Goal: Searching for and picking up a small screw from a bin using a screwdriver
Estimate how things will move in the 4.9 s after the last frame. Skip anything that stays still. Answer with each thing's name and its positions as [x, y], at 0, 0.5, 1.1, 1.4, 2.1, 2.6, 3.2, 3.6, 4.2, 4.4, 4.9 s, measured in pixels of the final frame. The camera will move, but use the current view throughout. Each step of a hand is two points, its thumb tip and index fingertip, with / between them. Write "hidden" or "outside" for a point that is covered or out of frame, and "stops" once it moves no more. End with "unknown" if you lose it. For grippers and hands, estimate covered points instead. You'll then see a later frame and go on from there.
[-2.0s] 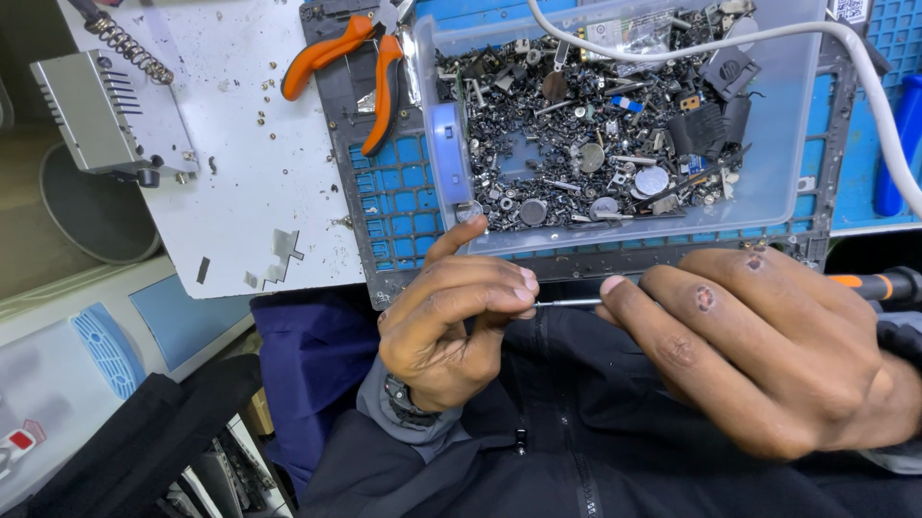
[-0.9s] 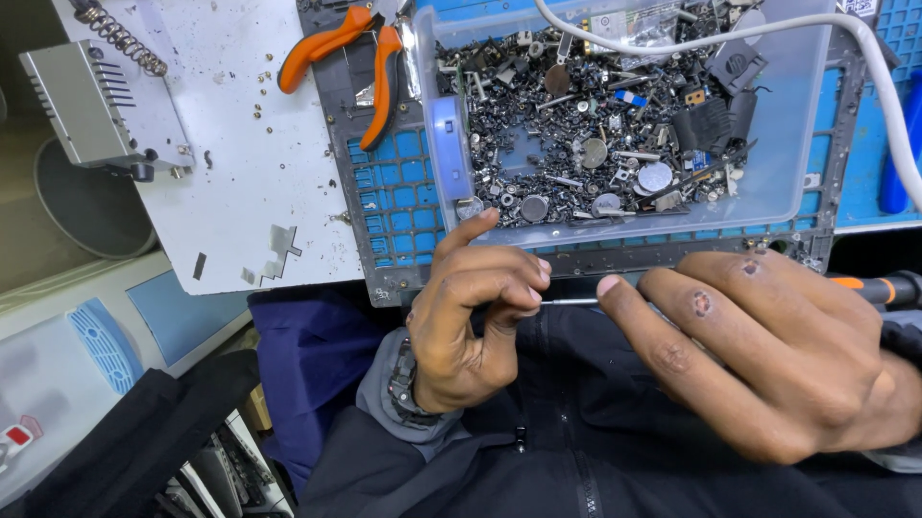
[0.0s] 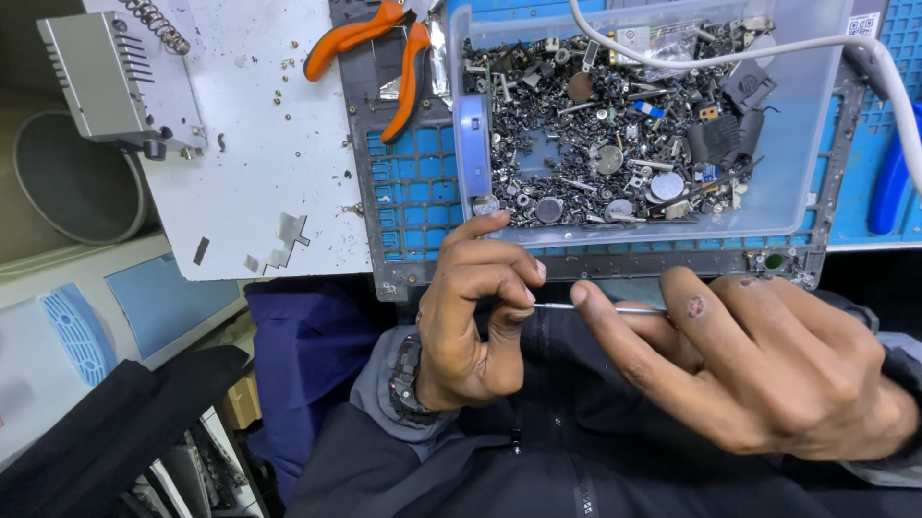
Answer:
orange and black screwdriver: [706, 311] [656, 293] [689, 334] [725, 331] [707, 313] [708, 312] [720, 309] [756, 306] [712, 308] [696, 311] [787, 273]
tiny screw: hidden [498, 285] [520, 319] [548, 307] [520, 269] [520, 268] [529, 268] [548, 268] hidden hidden hidden
left hand: [510, 300]/[521, 298] [468, 269]/[480, 278] [463, 262]/[477, 267] [467, 263]/[477, 265] [467, 264]/[477, 267] [470, 258]/[476, 265] [485, 264]/[482, 262] [488, 266]/[485, 266] [494, 278]/[489, 275] [497, 282]/[491, 281] [439, 274]/[414, 276]
right hand: [616, 322]/[574, 288] [706, 365]/[663, 288] [745, 360]/[748, 338] [813, 365]/[818, 334] [779, 349]/[783, 329] [779, 350]/[784, 333] [820, 355]/[808, 325] [875, 375]/[846, 309] [847, 405]/[815, 321] [800, 349]/[780, 331] [911, 321]/[915, 292]

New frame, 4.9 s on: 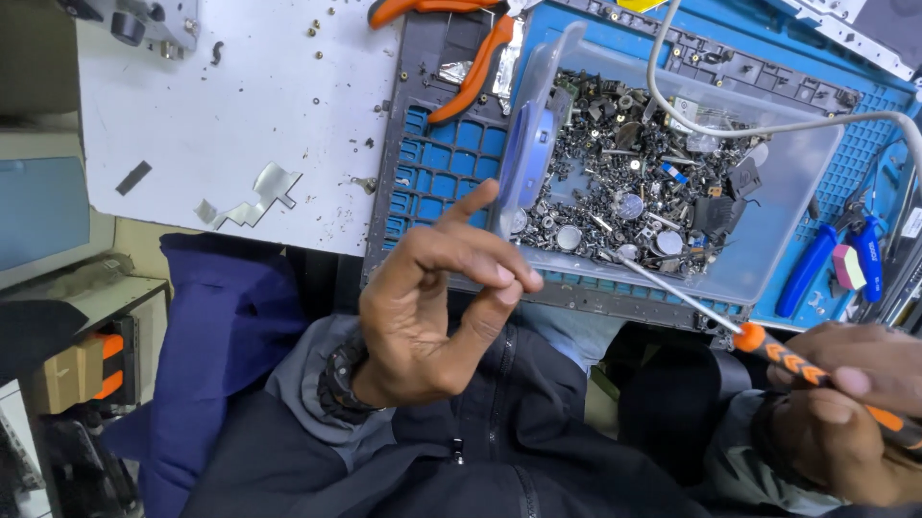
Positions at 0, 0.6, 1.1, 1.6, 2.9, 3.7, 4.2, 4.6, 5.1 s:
orange and black screwdriver: [749, 338] [688, 289] [674, 301] [680, 308] [734, 357] [714, 355] [695, 381] [729, 408] [732, 401]
tiny screw: hidden hidden hidden hidden [574, 296] [552, 301] [543, 320] [568, 349] [559, 343]
left hand: [512, 281]/[495, 278] [519, 257]/[521, 254] [528, 239]/[526, 227] [529, 238]/[526, 225] [526, 242]/[554, 230] [548, 276]/[539, 262] [554, 318]/[543, 304] [571, 350]/[563, 335] [570, 364]/[560, 333]
right hand: [836, 393]/[848, 371] [840, 329]/[762, 290] [785, 327]/[752, 294] [771, 347]/[764, 297] [786, 383]/[795, 353] [840, 383]/[818, 345] [779, 422]/[812, 411] [720, 434]/[733, 393] [733, 411]/[737, 379]

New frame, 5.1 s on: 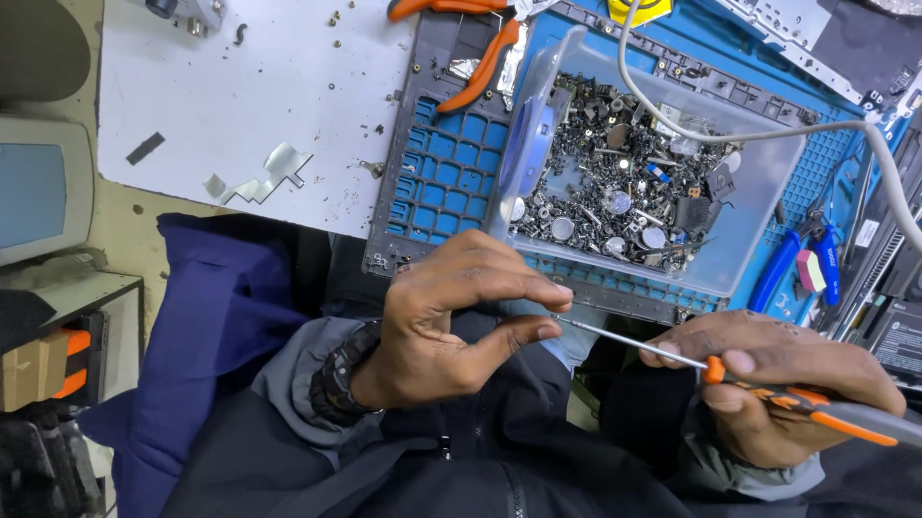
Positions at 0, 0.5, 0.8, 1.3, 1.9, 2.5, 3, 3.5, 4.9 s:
orange and black screwdriver: [713, 370] [748, 381] [750, 384] [888, 495] outside outside [701, 372] [651, 321] [583, 292]
tiny screw: [556, 315] [579, 319] [581, 323] [628, 357] [676, 446] [604, 402] [543, 310] [506, 268] [456, 212]
left hand: [568, 330]/[560, 298] [550, 300]/[546, 287] [549, 307]/[544, 294] [471, 333]/[460, 310] [386, 353]/[363, 330] [407, 326]/[381, 305] [455, 256]/[417, 233] [455, 226]/[437, 200] [450, 201]/[441, 192]
right hand: [714, 380]/[717, 349] [761, 401]/[763, 369] [760, 407]/[760, 371] outside/[852, 452] outside outside [718, 389]/[734, 367] [667, 328]/[684, 312] [600, 300]/[610, 276]

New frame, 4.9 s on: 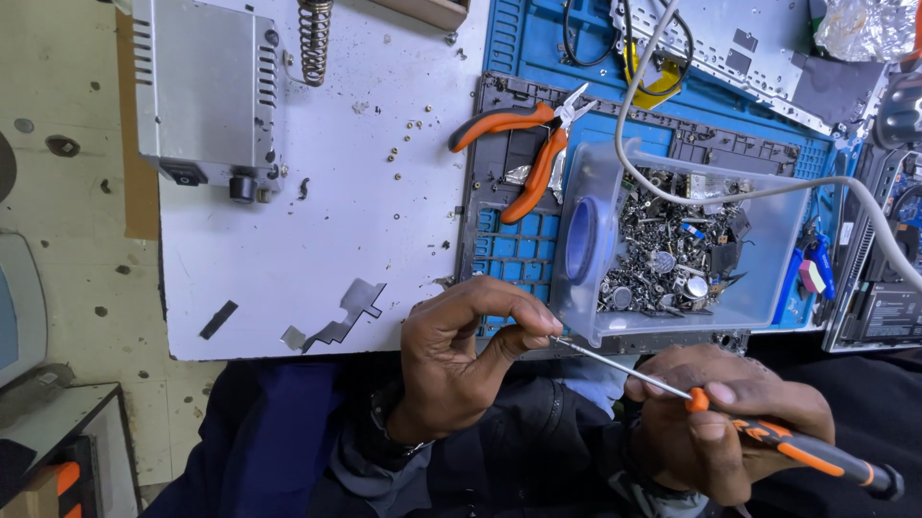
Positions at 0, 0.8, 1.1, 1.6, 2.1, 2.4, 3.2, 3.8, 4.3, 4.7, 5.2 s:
orange and black screwdriver: [697, 400] [673, 422] [665, 430] [673, 424] [665, 422] [665, 422] [671, 400] [686, 393] [684, 397] [684, 398] [676, 409]
left hand: [547, 329]/[542, 325] [543, 329]/[539, 325] [538, 325]/[537, 329] [534, 324]/[532, 326] [527, 324]/[521, 326] [530, 325]/[518, 326] [541, 324]/[531, 322] [543, 325]/[539, 322] [546, 326]/[542, 324] stops
right hand: [714, 405]/[721, 385] [669, 438]/[681, 422] [646, 439]/[666, 446] [670, 441]/[675, 434] [663, 438]/[667, 432] [662, 436]/[672, 430] [683, 424]/[652, 382] [715, 425]/[670, 375] [710, 425]/[664, 378] [708, 428]/[665, 377] [686, 441]/[660, 389]

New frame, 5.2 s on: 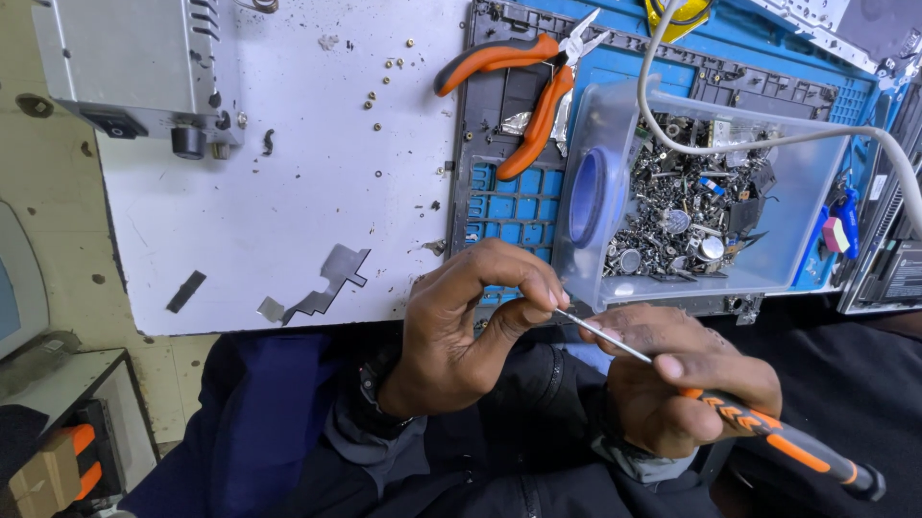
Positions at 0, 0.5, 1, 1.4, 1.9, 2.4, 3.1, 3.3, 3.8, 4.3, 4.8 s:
orange and black screwdriver: [690, 388] [685, 403] [682, 413] [668, 423] [666, 429] [689, 422] [692, 417] [691, 421] [680, 428] [686, 426] [688, 411]
left hand: [546, 295]/[545, 302] [546, 295]/[548, 301] [549, 297]/[549, 302] [550, 301]/[550, 302] [553, 305]/[554, 308] [556, 311]/[558, 315] [555, 312]/[560, 318] [554, 314]/[559, 319] [559, 315]/[560, 318] [560, 315]/[561, 322] [553, 314]/[554, 320]
right hand: [700, 424]/[672, 366] [696, 436]/[663, 380] [668, 425]/[653, 390] [640, 428]/[626, 400] [631, 415]/[616, 406] [667, 448]/[702, 395] [684, 470]/[724, 421] [644, 445]/[690, 419] [640, 429]/[660, 389] [674, 438]/[636, 388] [675, 449]/[728, 415]

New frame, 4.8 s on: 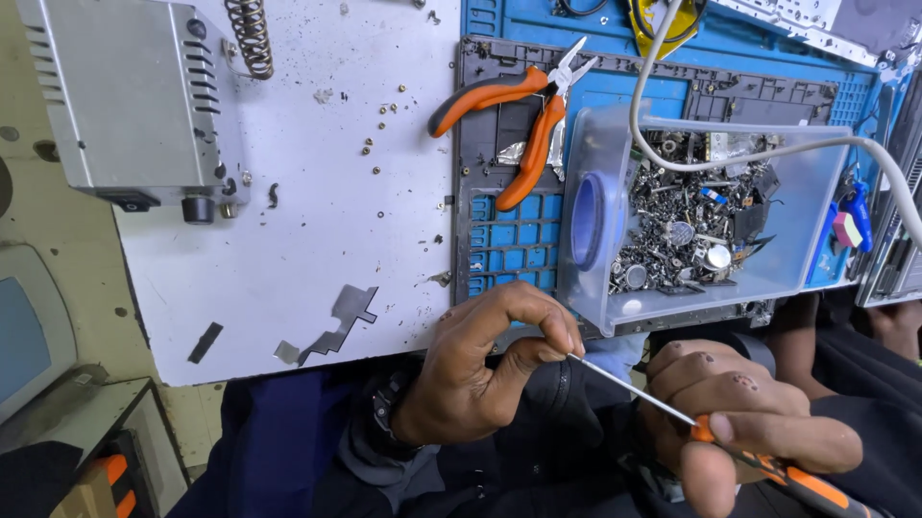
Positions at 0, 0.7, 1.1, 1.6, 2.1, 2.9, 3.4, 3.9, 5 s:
orange and black screwdriver: [703, 427] [706, 423] [702, 421] [698, 399] [695, 401] [702, 405] [712, 406] [712, 415] [711, 417]
left hand: [560, 337]/[561, 342] [552, 331]/[556, 335] [563, 340]/[563, 341] [567, 338]/[560, 337] [568, 347]/[556, 345] [564, 356]/[536, 339] [581, 367]/[556, 375] [582, 368]/[562, 382] [585, 374]/[556, 382]
right hand: [692, 468]/[744, 430] [693, 449]/[734, 409] [734, 487]/[692, 400] [720, 442]/[664, 386] [678, 418]/[708, 386] [739, 429]/[753, 425] [754, 432]/[765, 397] [763, 489]/[765, 412] [766, 463]/[762, 417]

